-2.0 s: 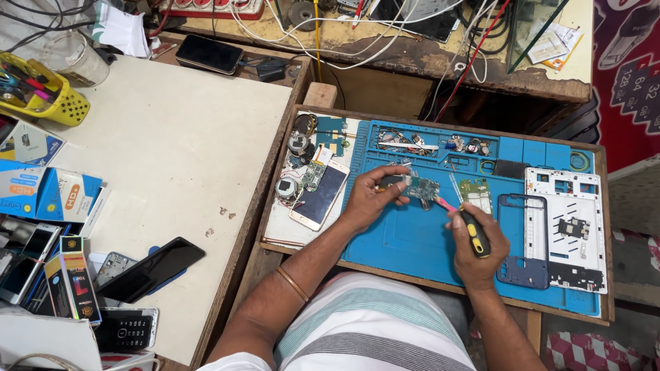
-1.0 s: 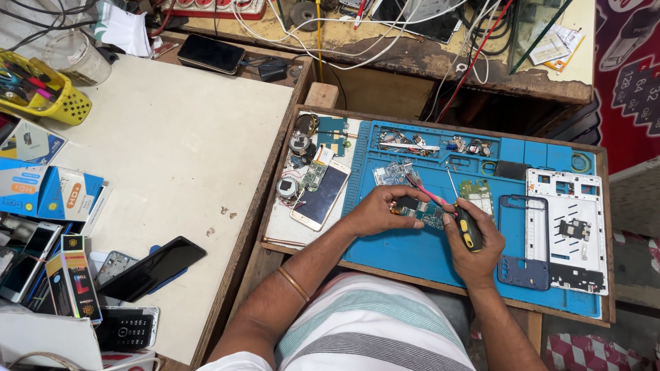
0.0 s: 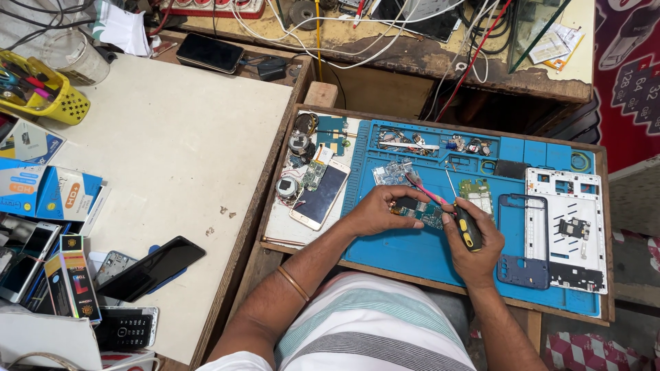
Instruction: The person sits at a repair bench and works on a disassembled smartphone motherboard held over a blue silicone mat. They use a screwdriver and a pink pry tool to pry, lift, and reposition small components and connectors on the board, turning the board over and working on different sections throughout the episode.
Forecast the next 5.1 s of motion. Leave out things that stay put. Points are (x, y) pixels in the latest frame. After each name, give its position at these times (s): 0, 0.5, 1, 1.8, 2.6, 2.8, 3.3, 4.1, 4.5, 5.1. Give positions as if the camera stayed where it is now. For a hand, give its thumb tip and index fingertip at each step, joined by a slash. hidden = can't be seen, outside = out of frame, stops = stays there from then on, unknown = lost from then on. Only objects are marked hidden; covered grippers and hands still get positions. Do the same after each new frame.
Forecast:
green smartphone motherboard: (421, 211) (421, 206) (417, 190) (413, 182) (413, 187) (410, 181) (420, 206) (421, 202) (424, 206) (425, 208)
black and yellow screwdriver: (464, 217) (469, 215) (452, 228) (464, 228) (457, 223) (459, 229) (467, 216) (464, 218) (468, 217) (470, 217)
left hand: (419, 228)/(427, 204) (418, 219)/(424, 196) (406, 188)/(413, 176) (402, 183)/(408, 171) (403, 187)/(409, 175) (400, 181)/(405, 170) (412, 202)/(420, 189) (413, 204)/(418, 192) (417, 211)/(422, 195) (417, 217)/(426, 198)
right hand: (445, 219)/(458, 201) (452, 218)/(464, 201) (438, 226)/(446, 211) (453, 221)/(454, 209) (443, 222)/(449, 209) (446, 224)/(450, 213) (451, 217)/(461, 201) (446, 219)/(457, 203) (449, 217)/(463, 202) (451, 216)/(463, 201)

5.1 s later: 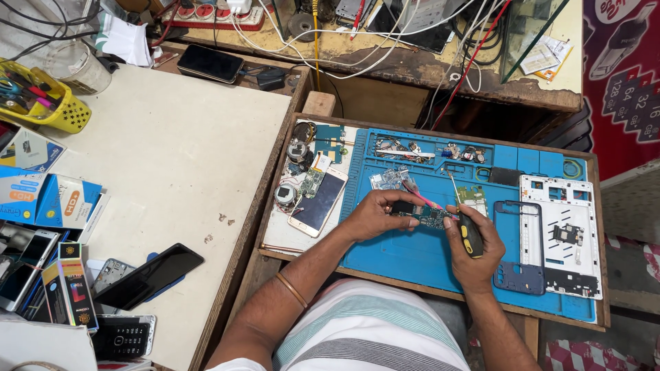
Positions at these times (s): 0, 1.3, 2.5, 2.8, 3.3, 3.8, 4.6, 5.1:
green smartphone motherboard: (422, 214) (425, 215) (409, 187) (411, 195) (409, 193) (411, 197) (404, 186) (405, 188)
black and yellow screwdriver: (466, 224) (469, 222) (465, 233) (452, 233) (455, 233) (449, 232) (455, 234) (454, 234)
left hand: (415, 223)/(422, 205) (415, 228)/(423, 206) (401, 194)/(404, 177) (403, 198)/(407, 183) (402, 195)/(406, 182) (403, 196)/(408, 184) (397, 188)/(400, 176) (397, 188)/(401, 176)
right hand: (448, 223)/(460, 208) (450, 222)/(463, 207) (451, 228)/(459, 215) (436, 230)/(443, 215) stops

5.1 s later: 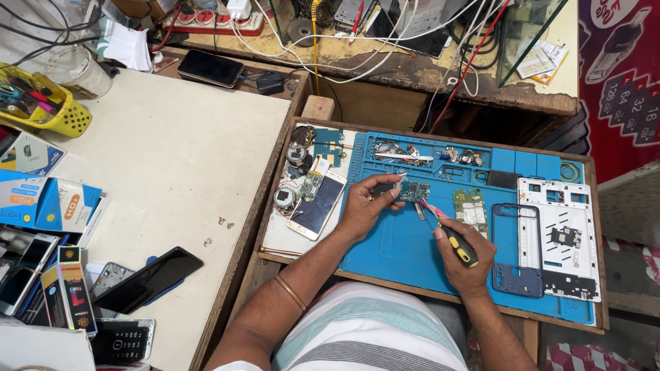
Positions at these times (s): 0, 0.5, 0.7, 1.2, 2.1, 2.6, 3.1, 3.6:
green smartphone motherboard: (404, 191) (416, 216) stops
black and yellow screwdriver: (453, 237) (473, 226) (463, 229) (452, 227) stops
left hand: (396, 191)/(399, 179) (408, 211)/(413, 200) (410, 216)/(417, 205) (406, 208)/(411, 194) (404, 198)/(413, 190) (404, 198)/(413, 197) stops
right hand: (439, 233)/(443, 220) (452, 226)/(464, 210) (438, 230)/(453, 211) (421, 238)/(440, 210) stops

